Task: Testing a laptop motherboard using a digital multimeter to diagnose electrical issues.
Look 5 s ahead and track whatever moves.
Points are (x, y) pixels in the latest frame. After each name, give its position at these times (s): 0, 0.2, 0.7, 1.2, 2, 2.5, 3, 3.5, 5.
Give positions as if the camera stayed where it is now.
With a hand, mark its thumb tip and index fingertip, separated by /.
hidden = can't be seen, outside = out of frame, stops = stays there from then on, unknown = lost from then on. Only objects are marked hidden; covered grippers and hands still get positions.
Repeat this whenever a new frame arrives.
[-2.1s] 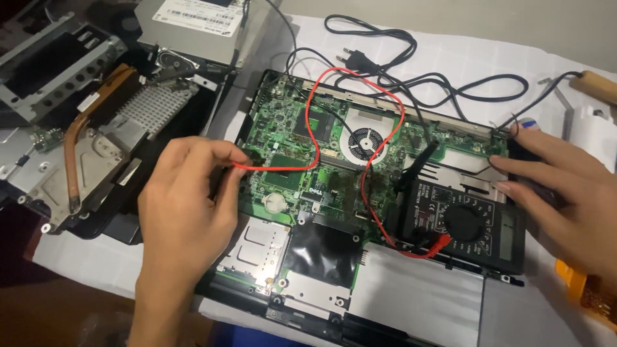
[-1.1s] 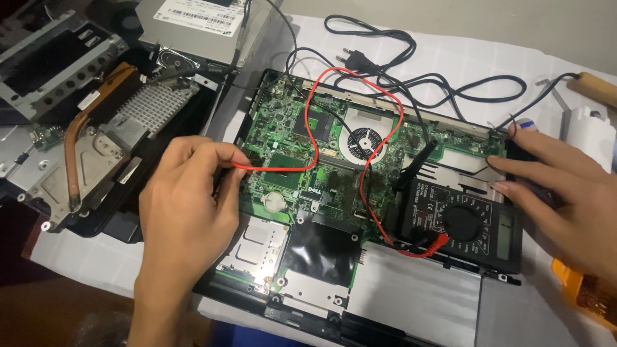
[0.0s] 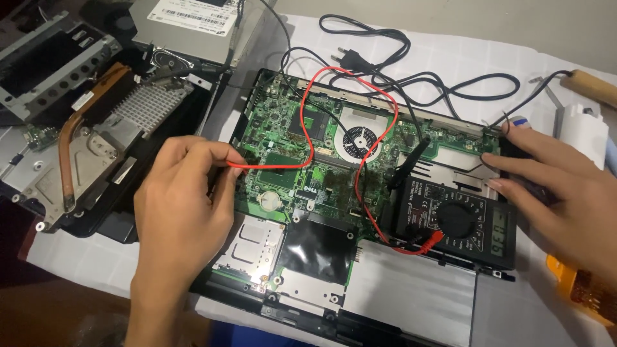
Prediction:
left hand: (227, 171)/(234, 164) (226, 172)/(233, 164) (227, 171)/(233, 164) (233, 168)/(237, 164) (227, 163)/(230, 161) (211, 170)/(227, 158) (211, 173)/(228, 160) (218, 171)/(229, 163) (226, 178)/(232, 167)

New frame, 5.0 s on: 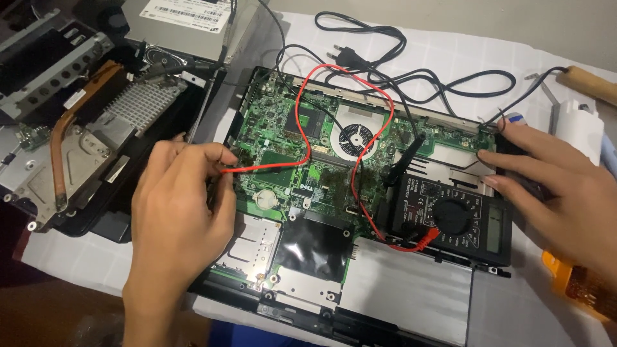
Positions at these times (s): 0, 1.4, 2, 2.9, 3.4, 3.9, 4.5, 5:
red multimeter probe with lead: (226, 171) (225, 170) (228, 170) (228, 167) (230, 168) (231, 168) (262, 129) (252, 111)
left hand: (222, 177)/(227, 165) (224, 174)/(229, 168) (226, 173)/(231, 168) (229, 173)/(230, 168) (231, 172)/(232, 166) (230, 173)/(231, 165) (253, 142)/(263, 131) (245, 117)/(259, 112)

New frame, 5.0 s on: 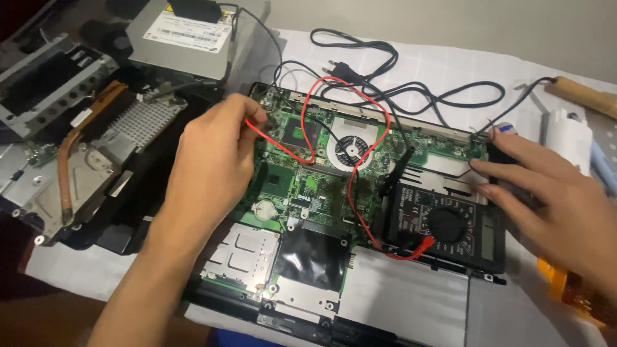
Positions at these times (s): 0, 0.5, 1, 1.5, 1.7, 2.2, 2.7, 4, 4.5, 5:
red multimeter probe with lead: (250, 124) (246, 121) (242, 129) (239, 132) (239, 130) (241, 132) stops
left hand: (243, 131)/(257, 125) (244, 134)/(246, 129) (237, 140)/(245, 133) (228, 140)/(244, 129) (225, 140)/(244, 130) (221, 142)/(244, 132) (224, 144)/(245, 133) (228, 138)/(245, 132) (228, 138)/(246, 132) (238, 142)/(243, 130)

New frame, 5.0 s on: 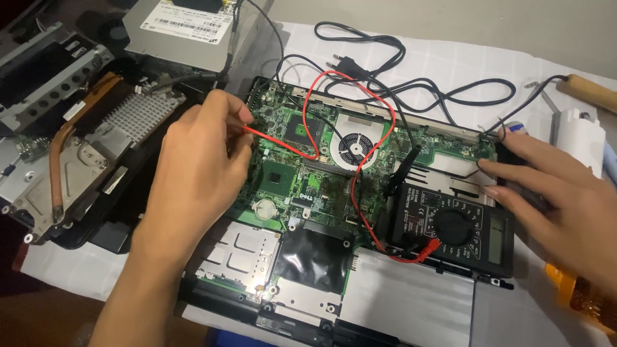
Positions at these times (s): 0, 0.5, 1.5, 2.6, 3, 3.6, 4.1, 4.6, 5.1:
red multimeter probe with lead: (246, 129) (242, 127) (253, 145) (258, 143) stops
left hand: (238, 140)/(243, 127) (236, 137)/(243, 128) (217, 152)/(254, 143) (219, 149)/(251, 140) (218, 153)/(252, 139) (228, 147)/(251, 139) (237, 148)/(251, 141) (242, 149)/(253, 144) (241, 151)/(253, 143)

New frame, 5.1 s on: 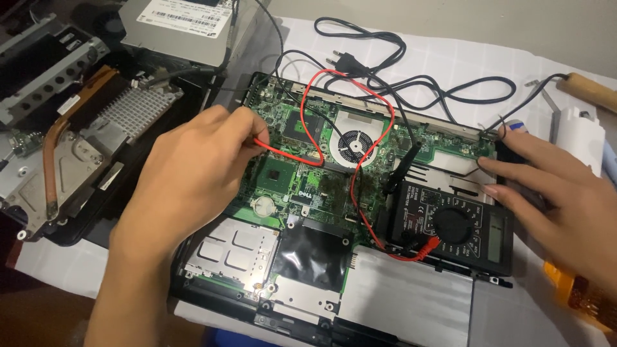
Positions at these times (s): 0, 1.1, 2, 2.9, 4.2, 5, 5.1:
red multimeter probe with lead: (256, 142) (258, 146) (236, 140) (237, 160) (236, 155) (230, 154) (230, 155)
left hand: (238, 148)/(251, 140) (246, 152)/(253, 152) (226, 149)/(230, 140) (203, 173)/(233, 151) (209, 167)/(231, 153) (230, 164)/(231, 153) (229, 163)/(229, 156)
right hand: (497, 189)/(486, 159) (497, 190)/(487, 158) (500, 195)/(482, 161) (493, 196)/(479, 164) (497, 196)/(481, 166) stops

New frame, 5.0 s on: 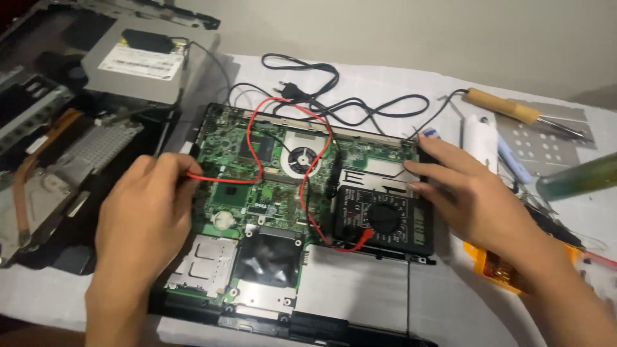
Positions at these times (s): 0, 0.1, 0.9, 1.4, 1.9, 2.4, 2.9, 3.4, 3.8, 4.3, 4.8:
red multimeter probe with lead: (190, 175) (191, 176) (192, 175) (191, 177) (193, 178) (192, 178) (188, 176) (188, 180) (190, 182) (191, 172) (236, 124)
left hand: (191, 184)/(191, 174) (190, 184)/(189, 177) (190, 183)/(188, 177) (189, 185)/(188, 177) (189, 186)/(188, 177) (190, 185)/(188, 179) (187, 185)/(187, 178) (190, 187)/(188, 180) (190, 188)/(188, 181) (188, 175)/(188, 170) (217, 125)/(234, 121)

